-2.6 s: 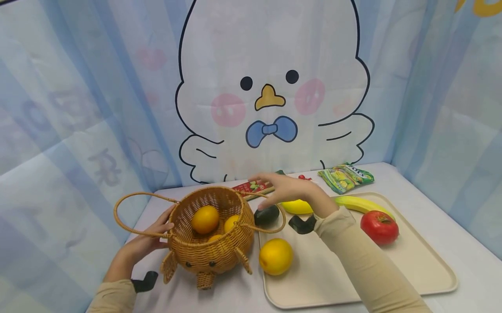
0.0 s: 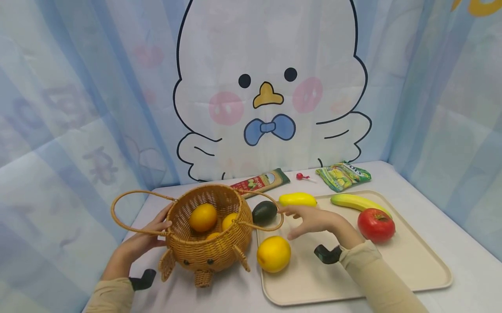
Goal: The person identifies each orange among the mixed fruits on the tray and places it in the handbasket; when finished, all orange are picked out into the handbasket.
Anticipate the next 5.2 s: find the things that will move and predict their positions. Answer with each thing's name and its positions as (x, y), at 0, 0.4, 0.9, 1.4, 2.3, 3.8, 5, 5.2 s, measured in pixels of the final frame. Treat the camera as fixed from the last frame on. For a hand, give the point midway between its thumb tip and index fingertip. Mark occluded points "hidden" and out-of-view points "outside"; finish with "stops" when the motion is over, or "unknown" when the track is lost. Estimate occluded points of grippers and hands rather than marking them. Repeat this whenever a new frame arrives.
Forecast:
yellow-orange orange: (274, 254) (274, 254) (274, 254) (273, 256) (273, 255) (276, 255) (271, 252) (268, 244)
right hand: (283, 223) (286, 226) (276, 247) (266, 254) (268, 256) (270, 256) (266, 252) (264, 245)

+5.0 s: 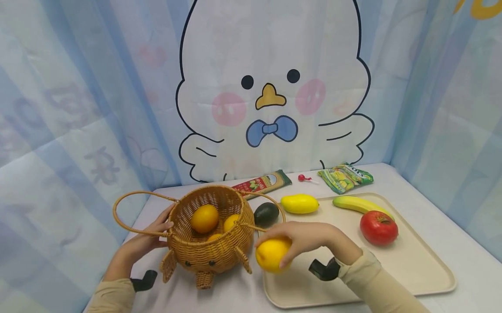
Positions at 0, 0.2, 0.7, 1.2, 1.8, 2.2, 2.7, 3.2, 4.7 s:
yellow-orange orange: (273, 254) (271, 246) (263, 229) (256, 223) (250, 220) (246, 218) (235, 214) (231, 212) (221, 211)
right hand: (268, 254) (266, 247) (257, 229) (251, 224) unknown

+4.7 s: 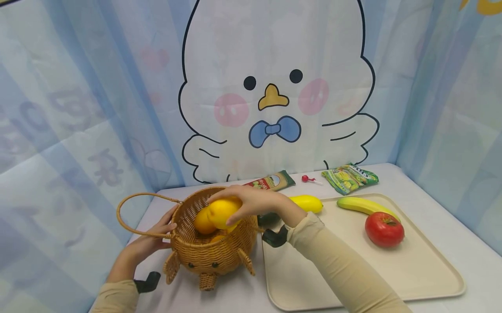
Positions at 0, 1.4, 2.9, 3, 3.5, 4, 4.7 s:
yellow-orange orange: (224, 213) (222, 212) (222, 221) (221, 221) (219, 220) stops
right hand: (219, 213) (215, 210) (212, 221) (211, 221) (210, 216) (209, 213) (209, 210)

